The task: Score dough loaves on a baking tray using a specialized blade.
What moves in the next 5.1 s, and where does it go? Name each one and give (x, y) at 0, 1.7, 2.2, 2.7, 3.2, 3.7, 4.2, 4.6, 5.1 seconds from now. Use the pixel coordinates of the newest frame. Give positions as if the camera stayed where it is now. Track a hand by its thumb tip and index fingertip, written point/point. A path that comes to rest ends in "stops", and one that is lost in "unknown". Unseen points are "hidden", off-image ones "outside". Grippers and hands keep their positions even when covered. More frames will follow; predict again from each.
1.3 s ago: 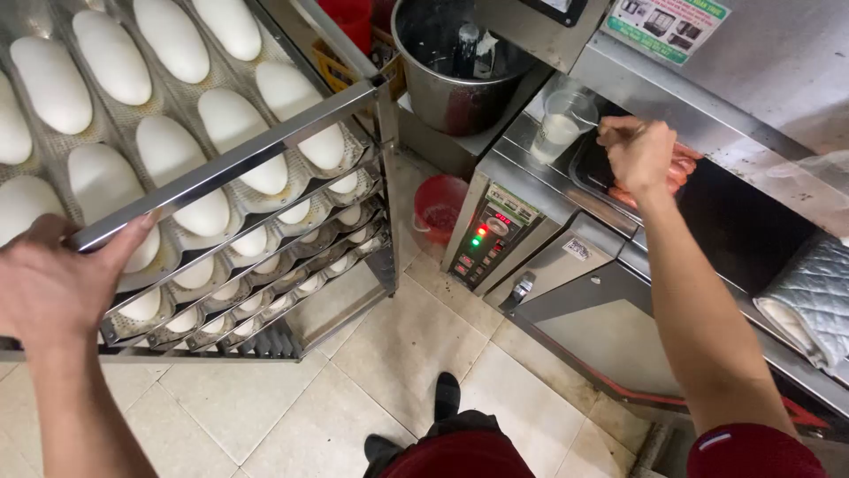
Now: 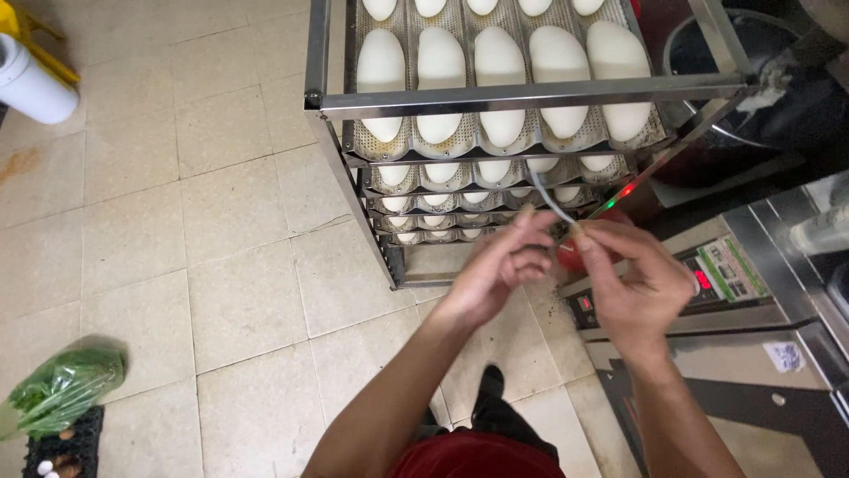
thin scoring blade: (550, 199) (336, 248) (355, 296) (412, 236) (500, 261) (527, 387) (591, 240) (660, 265) (666, 398)
perforated tray of dough loaves: (497, 46) hidden hidden hidden (513, 277) (509, 269) (504, 268) (490, 270) (486, 265)
right hand: (583, 237)/(592, 228) (351, 265)/(354, 268) (371, 336)/(379, 341) (427, 257)/(429, 261) (514, 295)/(519, 298) (546, 379)/(553, 379) (597, 286)/(602, 289) (672, 306)/(680, 306) (664, 424)/(666, 421)

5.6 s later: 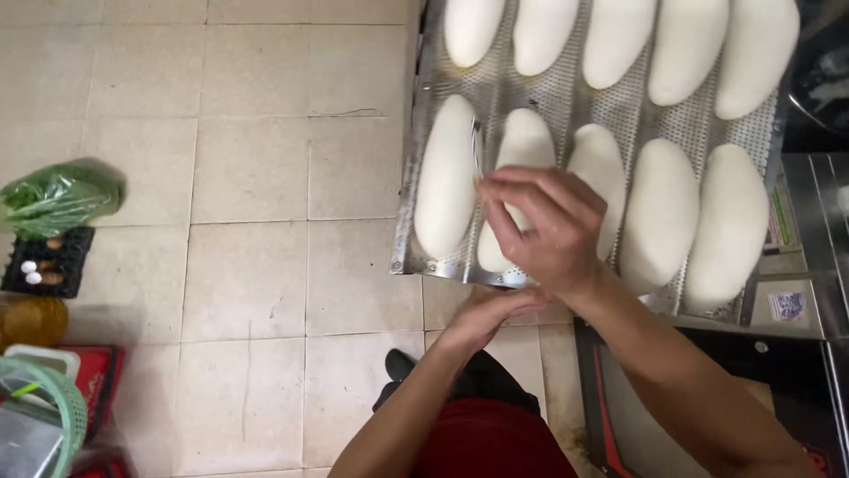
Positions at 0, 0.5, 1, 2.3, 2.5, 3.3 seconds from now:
thin scoring blade: (476, 150) (433, 281) (517, 161) (692, 190) (648, 314) hidden
perforated tray of dough loaves: (610, 73) (605, 51) (597, 60) (621, 69) (624, 70) (634, 63)
left hand: (534, 293)/(542, 290) (512, 287)/(529, 281) (529, 296)/(530, 256) (534, 291)/(525, 264) (530, 292)/(520, 264) (532, 281)/(532, 285)
right hand: (485, 192)/(490, 191) (458, 314)/(457, 306) (519, 211)/(523, 213) (688, 233)/(695, 236) (660, 354)/(662, 353) (741, 422)/(753, 420)

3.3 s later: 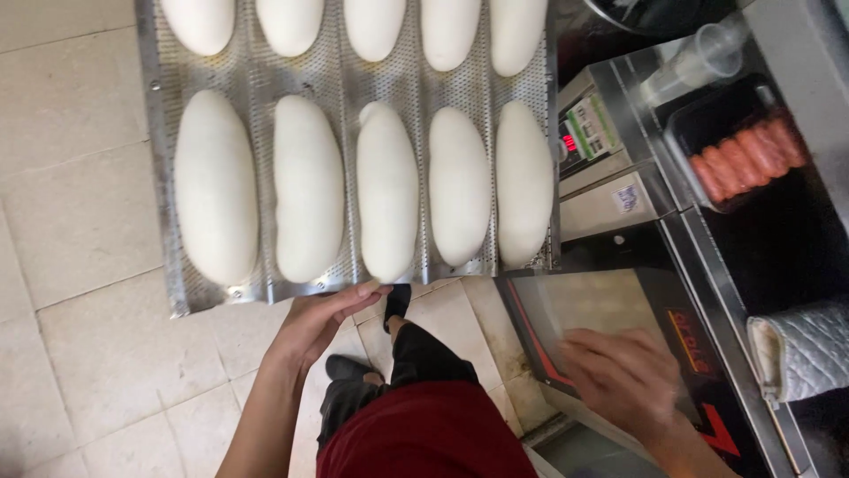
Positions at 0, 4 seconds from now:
perforated tray of dough loaves: (371, 40) outside
right hand: (564, 349)/(567, 346) (334, 53)/(338, 58)

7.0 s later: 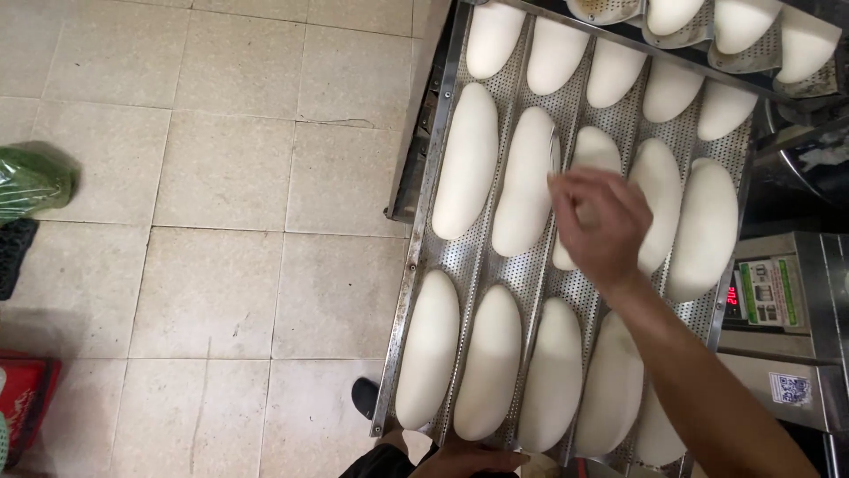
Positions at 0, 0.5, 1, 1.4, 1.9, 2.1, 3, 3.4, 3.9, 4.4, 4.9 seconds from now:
thin scoring blade: (553, 153) (578, 225) (576, 317) (672, 168) (723, 212) (712, 213) (444, 184) (471, 297) (491, 337) (574, 252) (653, 253)
perforated tray of dough loaves: hidden hidden hidden (560, 207) hidden hidden (585, 127) (591, 125) (587, 127) (589, 133) (588, 140)
right hand: (549, 188)/(557, 193) (580, 276)/(586, 282) (583, 340)/(589, 341) (663, 209)/(670, 208) (712, 246)/(723, 250) (701, 257)/(706, 267) (443, 222)/(451, 224) (476, 345)/(480, 348) (496, 379)/(492, 374) (570, 306)/(574, 310) (648, 292)/(656, 299)

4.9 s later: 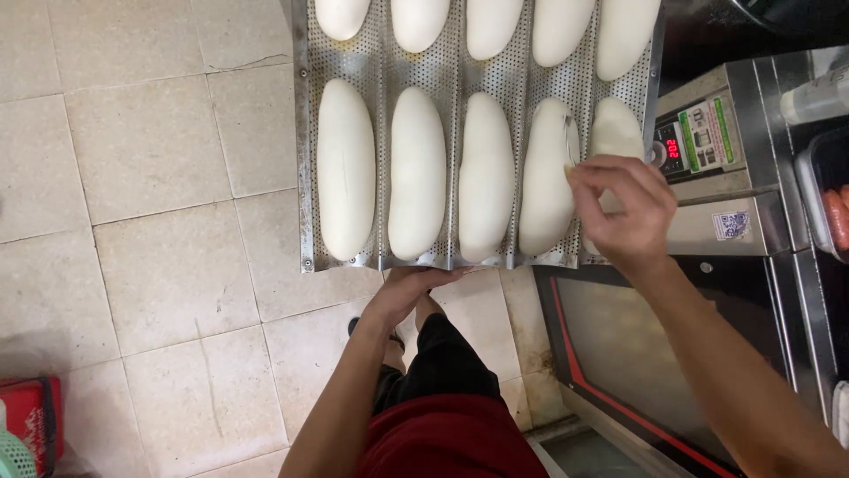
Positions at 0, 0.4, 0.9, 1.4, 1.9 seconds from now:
thin scoring blade: (568, 141) (603, 253) (627, 220) (648, 241) (630, 125)
perforated tray of dough loaves: (488, 33) (493, 35) (494, 38) (501, 18) outside
left hand: (455, 274)/(455, 254) (459, 276)/(461, 265) (458, 274)/(463, 268) (469, 197)/(472, 195) outside
right hand: (571, 182)/(578, 188) (609, 298)/(610, 298) (630, 278)/(633, 272) (659, 280)/(670, 284) (642, 159)/(652, 150)

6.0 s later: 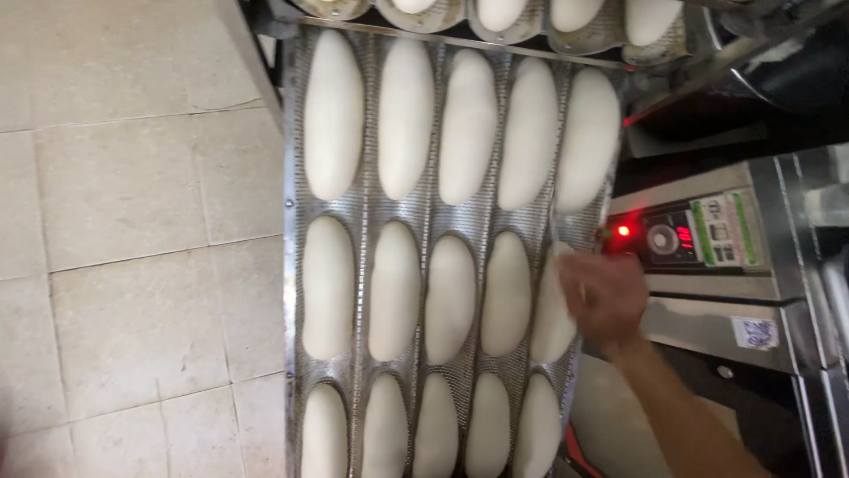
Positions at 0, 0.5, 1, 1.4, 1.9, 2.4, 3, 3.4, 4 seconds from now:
thin scoring blade: (554, 226) (602, 184) (398, 209) (332, 176) (395, 155) (468, 177) (543, 188) (538, 257) (606, 231)
right hand: (562, 258)/(571, 261) (600, 235)/(608, 235) (416, 248)/(417, 246) (347, 229)/(347, 225) (404, 194)/(410, 197) (476, 218)/(480, 220) (551, 229)/(554, 235) (546, 301)/(549, 298) (607, 280)/(612, 282)

